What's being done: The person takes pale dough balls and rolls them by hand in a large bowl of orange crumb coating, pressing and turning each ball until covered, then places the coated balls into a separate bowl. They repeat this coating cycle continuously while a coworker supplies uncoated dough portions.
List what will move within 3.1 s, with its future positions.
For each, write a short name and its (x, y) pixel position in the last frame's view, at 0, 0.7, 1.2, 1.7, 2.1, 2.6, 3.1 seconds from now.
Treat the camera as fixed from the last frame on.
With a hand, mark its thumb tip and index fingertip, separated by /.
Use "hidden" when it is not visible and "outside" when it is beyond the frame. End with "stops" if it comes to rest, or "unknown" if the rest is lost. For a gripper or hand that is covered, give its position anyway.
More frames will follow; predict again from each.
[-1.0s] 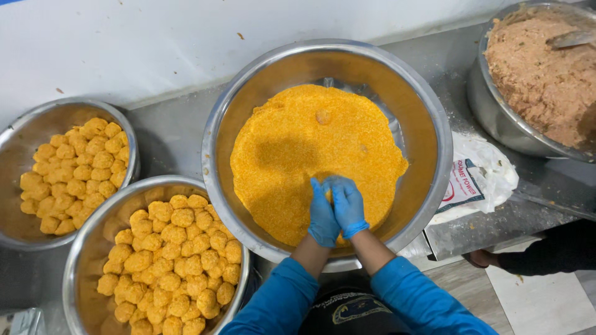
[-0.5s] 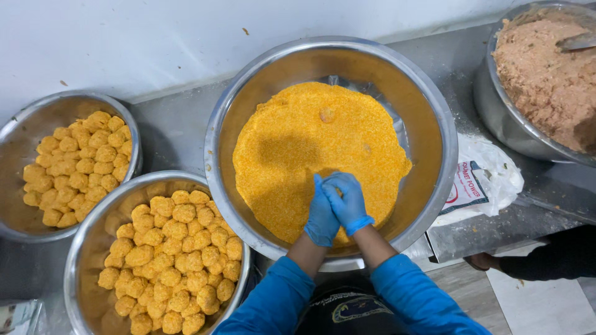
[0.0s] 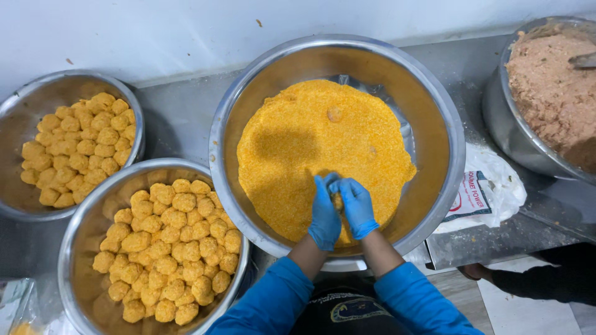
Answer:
orange crumb-coated dough ball: (337, 201) (346, 207) (342, 206) (344, 206) (240, 211) hidden hidden
left hand: (319, 180)/(338, 176) (324, 183)/(341, 178) (321, 185)/(333, 177) (330, 189)/(349, 185) (220, 208)/(230, 194) (165, 259)/(183, 218) (343, 191)/(330, 192)
right hand: (352, 180)/(340, 180) (367, 194)/(346, 192) (364, 190)/(341, 192) (356, 186)/(347, 184) (337, 188)/(330, 185) (333, 195)/(327, 195) (348, 189)/(366, 185)

